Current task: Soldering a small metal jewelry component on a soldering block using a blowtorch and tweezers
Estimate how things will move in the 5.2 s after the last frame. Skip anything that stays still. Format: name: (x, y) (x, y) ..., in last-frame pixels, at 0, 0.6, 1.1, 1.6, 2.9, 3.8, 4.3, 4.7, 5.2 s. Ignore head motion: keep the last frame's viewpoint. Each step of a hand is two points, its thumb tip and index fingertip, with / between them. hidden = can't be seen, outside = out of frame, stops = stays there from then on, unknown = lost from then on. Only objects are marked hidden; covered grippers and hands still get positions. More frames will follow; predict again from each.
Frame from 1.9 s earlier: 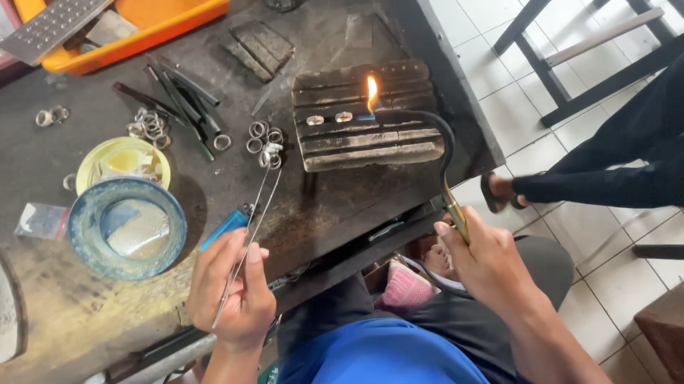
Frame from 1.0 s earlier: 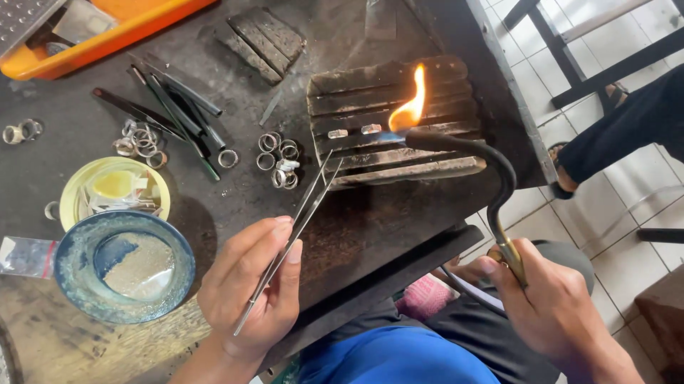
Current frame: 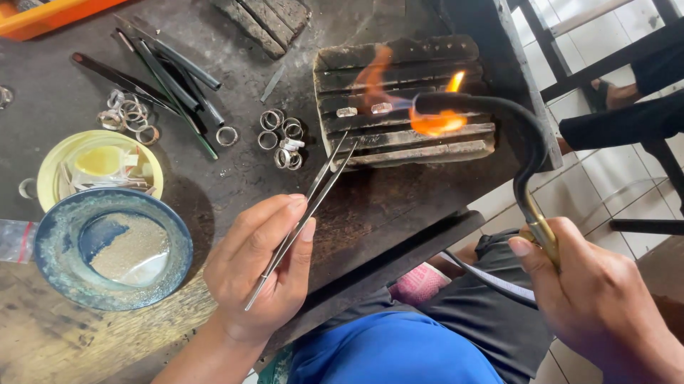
curved blowtorch with brass handle: (523, 177) (527, 182) (503, 179) (526, 183) (517, 180) (519, 180) (522, 176) (493, 175) (513, 179)
right hand: (523, 249)/(546, 256) (514, 251)/(519, 262) (517, 254)/(545, 258) (523, 262)/(554, 277) (533, 251)/(566, 262) (516, 256)/(549, 273) (522, 251)/(549, 264) (521, 253)/(551, 246) (526, 256)/(563, 267)

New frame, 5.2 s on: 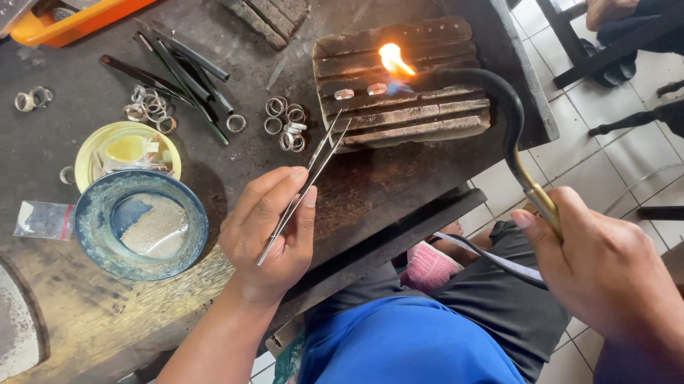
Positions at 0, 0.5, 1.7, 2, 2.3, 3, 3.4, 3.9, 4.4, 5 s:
long steel tweezers: (303, 189) (305, 188) (304, 188) (308, 192) (325, 200) (320, 198) stops
curved blowtorch with brass handle: (511, 149) (519, 146) (506, 133) (534, 142) (533, 147) (531, 154) (530, 152) (487, 140) (533, 148) (528, 148)
left hand: (310, 190)/(303, 175) (312, 190)/(304, 175) (310, 192)/(304, 174) (313, 197)/(308, 180) (330, 204)/(330, 189) (329, 198)/(321, 187) (327, 197)/(323, 187) (324, 197)/(320, 187) (326, 196)/(321, 187) (327, 194)/(322, 182)
right hand: (525, 223)/(562, 232) (522, 221)/(546, 229) (535, 195)/(561, 203) (540, 206)/(548, 212) (529, 214)/(531, 224) (525, 221)/(532, 223) (533, 218)/(548, 219) (531, 203)/(544, 200) (538, 221)/(547, 222) (531, 221)/(559, 231)

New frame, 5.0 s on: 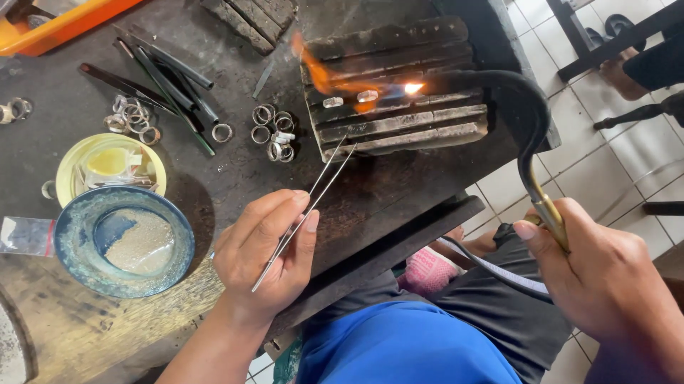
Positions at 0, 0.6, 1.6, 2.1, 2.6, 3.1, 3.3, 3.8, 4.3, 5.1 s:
long steel tweezers: (302, 215) (302, 216) (290, 222) (290, 235) (289, 248) (289, 259) (286, 259) stops
curved blowtorch with brass handle: (526, 156) (495, 156) (515, 160) (503, 164) (511, 160) (516, 152) (526, 149) (514, 142) (532, 156) (528, 152)
left hand: (311, 211)/(305, 199) (310, 213)/(304, 201) (300, 218)/(290, 206) unknown
right hand: (529, 232)/(558, 243) (536, 218)/(550, 220) (517, 234)/(545, 244) (510, 228)/(536, 241) (519, 223)/(547, 234) (537, 227)/(560, 225) (548, 217)/(564, 223) (536, 205)/(555, 210) (534, 231)/(537, 228) (534, 222)/(553, 221)

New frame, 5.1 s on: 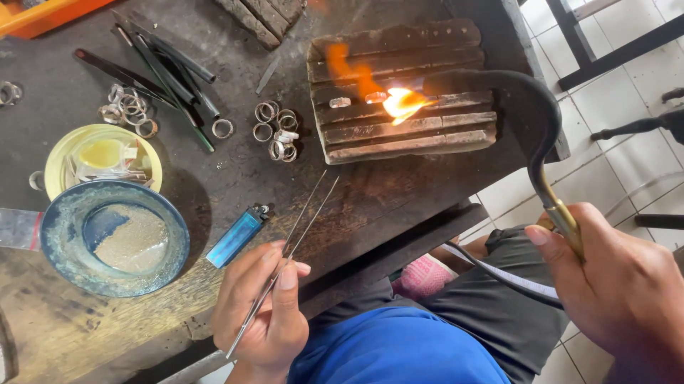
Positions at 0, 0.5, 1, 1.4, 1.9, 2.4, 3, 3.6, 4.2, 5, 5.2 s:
long steel tweezers: (281, 265) (281, 264) (281, 263) (279, 263) (277, 263) (276, 263) (276, 264) (277, 263) (282, 258) (316, 232) (359, 197)
curved blowtorch with brass handle: (537, 162) (537, 163) (533, 158) (525, 154) (507, 152) (484, 156) (456, 166) (470, 155) (520, 168) (561, 143) (525, 154)
left hand: (283, 267)/(277, 256) (283, 268)/(274, 257) (284, 265)/(275, 253) (281, 267)/(272, 255) (281, 269)/(271, 254) (281, 269)/(271, 254) (281, 269)/(271, 254) (280, 269)/(272, 254) (286, 267)/(277, 251) (321, 239)/(308, 222) (366, 203)/(356, 192)
right hand: (539, 234)/(558, 234) (541, 233)/(556, 238) (550, 228)/(575, 241) (556, 226)/(580, 233) (549, 225)/(568, 225) (540, 225)/(564, 233) (530, 223)/(549, 228) (534, 223)/(551, 226) (519, 232)/(520, 241) (530, 198)/(526, 210) (507, 212)/(506, 217)

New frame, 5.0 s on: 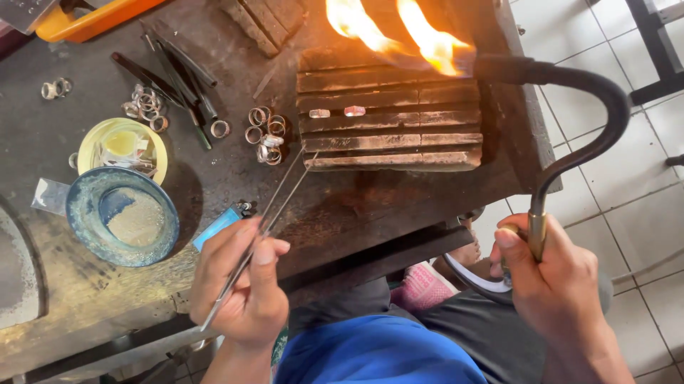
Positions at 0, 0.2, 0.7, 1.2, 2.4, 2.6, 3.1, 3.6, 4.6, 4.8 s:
long steel tweezers: (258, 238) (297, 211) (310, 197) (308, 199) (320, 198) (321, 195) (323, 191) (310, 193) stops
curved blowtorch with brass handle: (547, 176) (514, 182) (525, 180) (515, 179) (521, 186) (520, 187) (514, 189) (498, 191) stops
left hand: (260, 245)/(252, 228) (304, 218)/(293, 206) (317, 203)/(308, 191) (316, 204)/(307, 194) (324, 198)/(322, 192) (324, 197)/(325, 190) (327, 195)/(325, 186) (314, 194)/(310, 188) stops
right hand: (506, 230)/(502, 242) (485, 241)/(487, 245) (489, 236)/(491, 239) (483, 235)/(483, 246) (485, 241)/(486, 251) (484, 241)/(486, 249) (482, 242)/(482, 250) (474, 246)/(475, 250) (469, 241)/(470, 252) (468, 242)/(471, 248)

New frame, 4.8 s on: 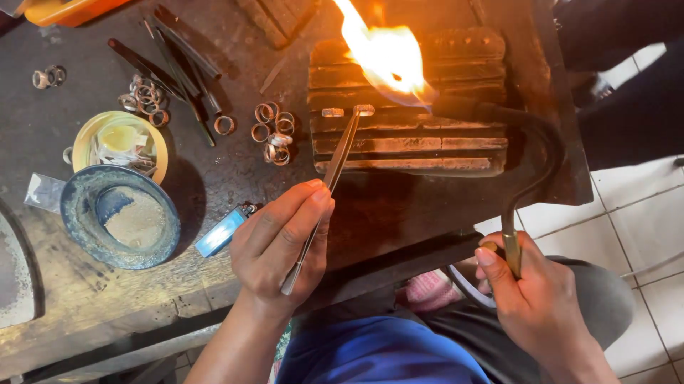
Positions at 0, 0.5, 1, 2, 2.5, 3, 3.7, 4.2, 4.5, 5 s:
long steel tweezers: (323, 201) (322, 199) (320, 200) (321, 205) (294, 173) (370, 227) (356, 228) (361, 222) (340, 231) (334, 228)
curved blowtorch with brass handle: (513, 196) (504, 200) (504, 200) (524, 195) (546, 189) (560, 203) (557, 215) (543, 213) stops
silver ring: (363, 110) (366, 108) (365, 109) (352, 102) (352, 102) (415, 140) (403, 147) (400, 144) (400, 150) (379, 146)
left hand: (326, 204)/(326, 198) (323, 203)/(324, 197) (323, 204)/(318, 196) (325, 212)/(324, 200) (308, 168)/(300, 153) (358, 244)/(382, 219) (349, 234)/(367, 230) (350, 230)/(368, 220) (342, 234)/(345, 229) (327, 227)/(341, 218)
right hand: (484, 252)/(486, 258) (481, 255)/(481, 260) (481, 257)/(482, 261) (490, 253)/(492, 260) (503, 248)/(500, 259) (515, 261)/(513, 267) (515, 273)/(513, 282) (508, 274)/(508, 281) stops

